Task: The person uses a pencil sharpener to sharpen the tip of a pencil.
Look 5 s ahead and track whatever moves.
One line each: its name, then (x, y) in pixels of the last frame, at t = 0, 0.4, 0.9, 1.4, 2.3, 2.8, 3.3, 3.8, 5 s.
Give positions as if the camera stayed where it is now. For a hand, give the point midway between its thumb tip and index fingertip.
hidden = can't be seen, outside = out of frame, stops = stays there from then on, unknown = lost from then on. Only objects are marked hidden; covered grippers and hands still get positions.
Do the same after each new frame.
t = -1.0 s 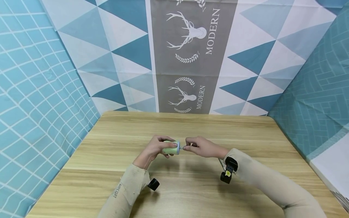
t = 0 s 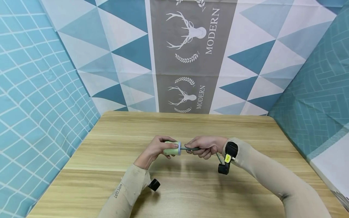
right hand: (185, 151) (183, 148) (183, 148) (186, 150) (186, 151) (185, 150) (187, 149) (186, 143) (185, 151)

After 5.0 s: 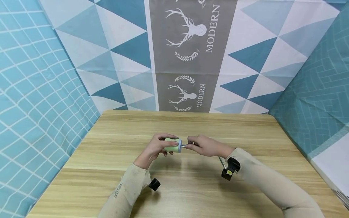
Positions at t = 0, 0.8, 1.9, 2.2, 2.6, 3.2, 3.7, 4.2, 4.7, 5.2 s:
dark green pencil: (193, 147) (194, 150) (200, 148) (204, 141) (215, 131) (224, 137) (226, 140) stops
right hand: (185, 150) (182, 150) (192, 148) (197, 139) (210, 127) (221, 133) (222, 137) (223, 137) (221, 147) (216, 158)

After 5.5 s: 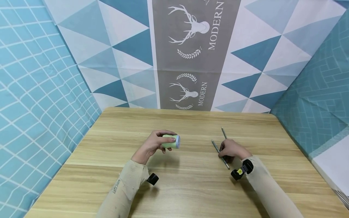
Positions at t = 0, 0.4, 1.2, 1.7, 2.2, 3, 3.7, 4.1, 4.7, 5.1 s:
dark green pencil: (220, 154) (219, 148) (206, 147) (197, 145) stops
right hand: (217, 157) (215, 150) (205, 150) (196, 148) (189, 147) (188, 148) (188, 146) (189, 147) stops

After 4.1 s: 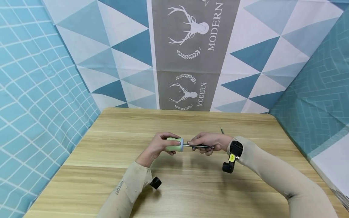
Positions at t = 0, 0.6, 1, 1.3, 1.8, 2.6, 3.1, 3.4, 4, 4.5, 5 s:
right hand: (189, 148) (191, 144) (190, 146) (190, 146) (190, 147) (189, 146) (193, 141) (192, 139) (188, 143) stops

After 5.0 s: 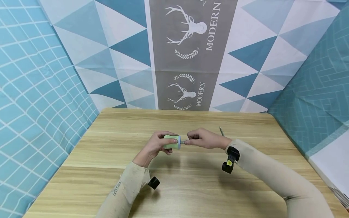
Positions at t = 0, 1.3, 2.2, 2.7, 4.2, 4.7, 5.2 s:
right hand: (187, 144) (189, 136) (189, 144) stops

